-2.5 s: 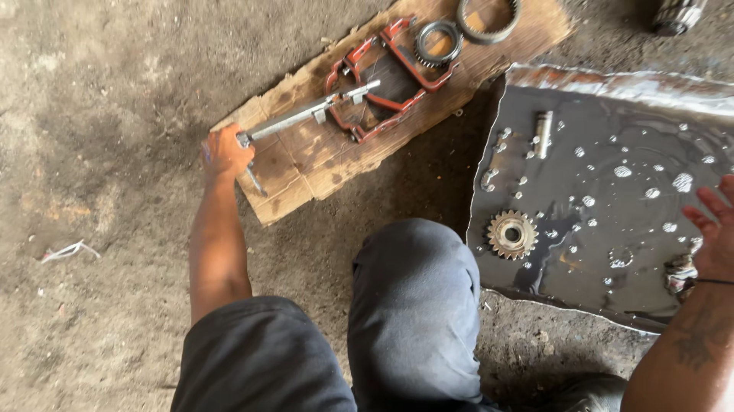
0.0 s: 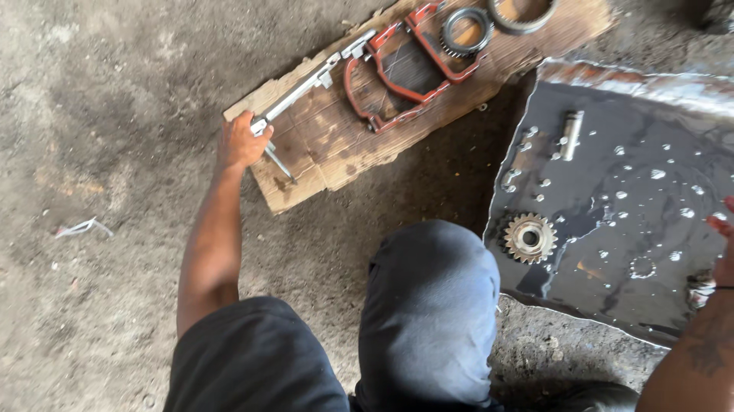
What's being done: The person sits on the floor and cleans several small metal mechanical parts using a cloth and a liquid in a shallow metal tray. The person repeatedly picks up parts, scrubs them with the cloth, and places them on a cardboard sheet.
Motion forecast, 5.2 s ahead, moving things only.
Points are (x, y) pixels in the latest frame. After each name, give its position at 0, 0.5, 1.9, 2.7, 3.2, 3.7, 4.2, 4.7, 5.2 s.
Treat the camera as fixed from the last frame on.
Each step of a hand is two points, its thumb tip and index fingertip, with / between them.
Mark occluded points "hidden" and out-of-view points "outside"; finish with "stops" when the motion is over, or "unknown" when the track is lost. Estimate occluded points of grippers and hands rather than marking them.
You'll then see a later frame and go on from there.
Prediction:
silver shift rod with side lever: (298, 92) (304, 106) (476, 100) stops
wet gray cleaning cloth: (701, 291) (701, 291) outside outside outside outside outside (676, 219) outside
flat notched metal plate with hole: hidden hidden hidden hidden hidden (655, 207) (676, 212) (638, 147) (670, 178)
left hand: (268, 129)/(254, 123) (284, 139)/(263, 132) (572, 265)/(578, 240) (560, 268)/(598, 223) (658, 309)/(660, 305) (640, 226)/(642, 233) (651, 227)/(631, 246) (631, 151)/(640, 164) (675, 168)/(680, 168)
right hand: (733, 204)/(732, 197) (722, 219)/(723, 216) outside outside outside outside (733, 216)/outside (650, 237)/(658, 216) outside

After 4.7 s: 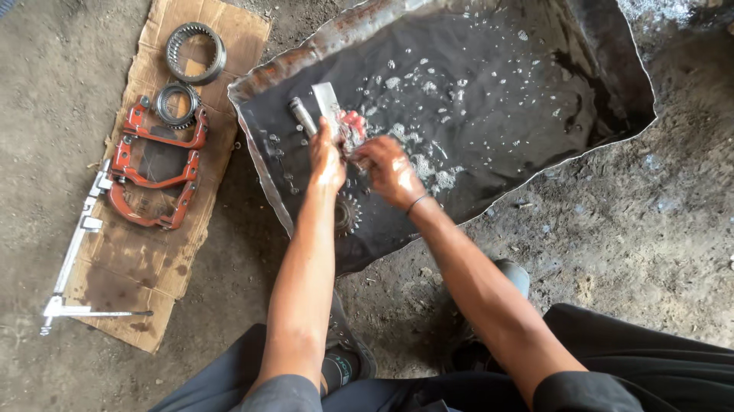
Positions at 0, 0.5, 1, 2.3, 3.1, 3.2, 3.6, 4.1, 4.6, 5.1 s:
wet gray cleaning cloth: (358, 149) (524, 112) (369, 117) (387, 127) (411, 114) (398, 115) (403, 108) (467, 78) (413, 120) (393, 127)
flat notched metal plate with hole: (328, 109) (348, 118) (359, 98) (380, 88) hidden hidden hidden (414, 111) (394, 92) (380, 105)
left hand: (322, 116)/(345, 114) (337, 114)/(351, 105) (350, 113)/(367, 105) (369, 121)/(381, 109) (393, 129)/(409, 118) (378, 118)/(400, 113) (388, 121)/(404, 116) (401, 108)/(415, 90) (392, 112)/(384, 77) (379, 92)/(379, 95)
right hand: (378, 163)/(362, 149) (485, 131)/(496, 99) (379, 135)/(378, 125) (397, 107)/(395, 99) (419, 92)/(417, 88) (400, 109)/(402, 102) (397, 117)/(398, 105) (494, 61)/(486, 52) (405, 105)/(405, 96) (391, 130)/(396, 126)

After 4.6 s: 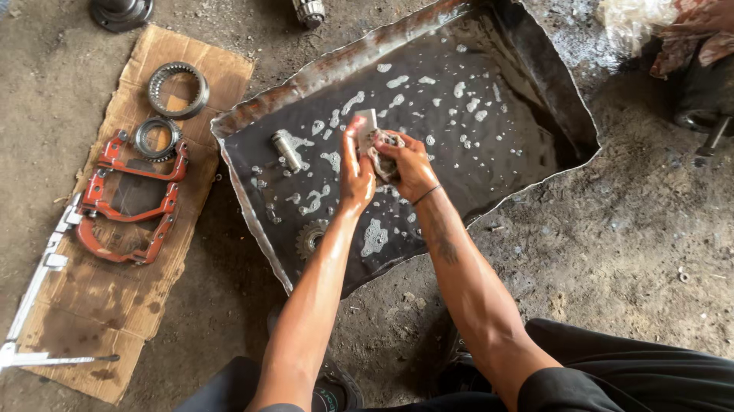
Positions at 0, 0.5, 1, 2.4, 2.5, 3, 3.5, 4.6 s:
wet gray cleaning cloth: (385, 156) (367, 162) (389, 137) (359, 166) (367, 160) (360, 174) (363, 169) (475, 144)
flat notched metal plate with hole: (367, 130) (355, 142) (338, 149) (341, 142) (355, 153) (351, 147) (350, 149) (349, 167)
left hand: (366, 148)/(359, 118) (354, 131)/(354, 134) (301, 124)/(318, 128) (335, 131)/(349, 139) (341, 136)/(355, 142) (342, 133)/(354, 148) (345, 131)/(359, 141) (324, 128)/(341, 139)
right hand: (378, 142)/(377, 135) (365, 164)/(369, 161) (396, 137)/(393, 133) (355, 149)/(361, 146) (357, 147)/(363, 148) (357, 151)/(363, 154) (358, 141)/(362, 146) (475, 138)/(503, 115)

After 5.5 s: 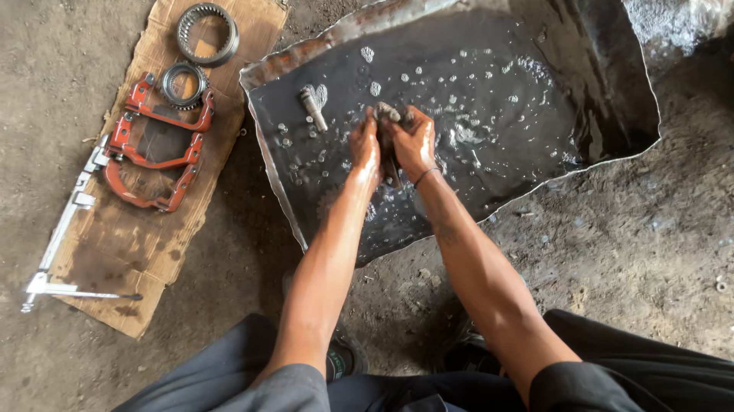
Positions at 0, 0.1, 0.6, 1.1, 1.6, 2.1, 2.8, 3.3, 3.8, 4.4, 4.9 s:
wet gray cleaning cloth: (388, 135) (377, 151) (385, 132) (421, 134) (386, 130) (392, 137) (383, 136) (388, 143) (387, 133) (450, 127) (461, 113)
flat notched metal plate with hole: (376, 124) (366, 126) (375, 116) (380, 132) (380, 113) (380, 117) (378, 115) (365, 120) (380, 115) (391, 107) (420, 92)
left hand: (362, 108)/(377, 120) (361, 107)/(373, 125) (367, 104)/(375, 121) (359, 88)/(363, 112) (369, 87)/(375, 108) (372, 96)/(378, 108) (366, 95)/(367, 110) (351, 96)/(356, 112) (375, 94)/(371, 113) (380, 60)/(383, 73) (437, 59)/(429, 65)
right hand: (384, 126)/(388, 131) (381, 136)/(386, 136) (385, 134)/(394, 135) (414, 114)/(417, 104) (381, 140)/(387, 139) (384, 155)/(386, 150) (379, 147)/(386, 141) (395, 144)/(398, 142) (384, 153)/(383, 148) (462, 109)/(455, 115) (510, 89)/(468, 92)

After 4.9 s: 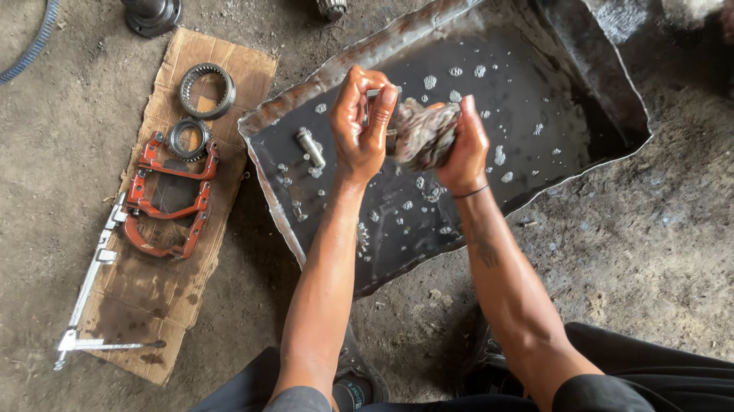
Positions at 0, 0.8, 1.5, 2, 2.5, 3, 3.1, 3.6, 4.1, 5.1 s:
wet gray cleaning cloth: (424, 133) (382, 157) (378, 163) (383, 153) (375, 173) (366, 167) (369, 175) (369, 164) (379, 158) (368, 163)
flat notched metal plate with hole: (378, 120) (350, 131) (352, 135) (351, 134) (342, 143) (339, 148) (335, 149) (347, 144) stops
left hand: (389, 89)/(383, 96) (324, 110)/(335, 123) (327, 117)/(339, 130) (328, 117)/(341, 130) (313, 117)/(330, 129) (303, 112)/(322, 128) (303, 111)/(321, 124) (319, 114)/(336, 132) (323, 108)/(341, 128) (335, 129)/(350, 137)
right hand: (465, 106)/(427, 114) (398, 126)/(378, 137) (382, 133)/(376, 144) (370, 146)/(378, 154) (364, 162)/(359, 157) (355, 162)/(358, 166) (352, 166)/(355, 166) (355, 163)/(369, 163) (363, 156)/(368, 152) (364, 156)/(367, 155)

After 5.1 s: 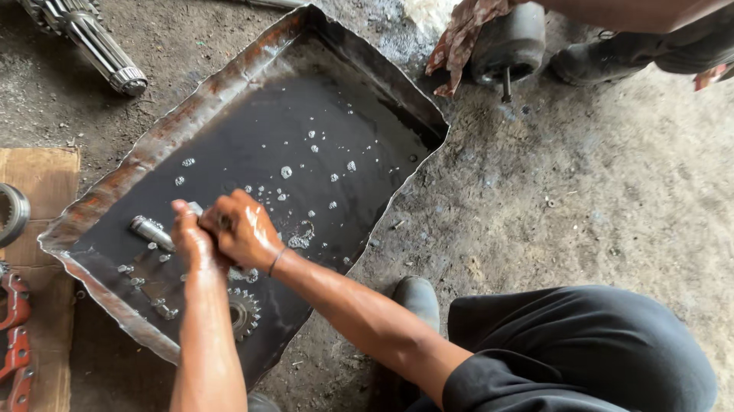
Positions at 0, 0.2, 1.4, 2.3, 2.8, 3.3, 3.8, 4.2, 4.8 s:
wet gray cleaning cloth: (218, 223) (214, 228) (346, 148) (225, 252) (224, 223) (220, 239) (232, 251) (315, 146) (371, 136)
flat notched metal plate with hole: (196, 212) (190, 212) (206, 232) (208, 232) (210, 214) (212, 216) (214, 230) (199, 249) (238, 236)
left hand: (170, 199)/(195, 201) (167, 202)/(193, 206) (150, 196)/(188, 202) (176, 213)/(206, 194) (197, 204)/(224, 182) (183, 198)/(208, 176) (178, 210)/(207, 202) (156, 217)/(187, 197) (205, 204)/(212, 201)
right hand: (210, 219)/(213, 215) (209, 221)/(207, 218) (334, 152)/(352, 136) (219, 244)/(219, 236) (223, 224)/(220, 206) (214, 232)/(215, 225) (223, 255)/(221, 247) (315, 152)/(319, 142) (334, 153)/(348, 128)

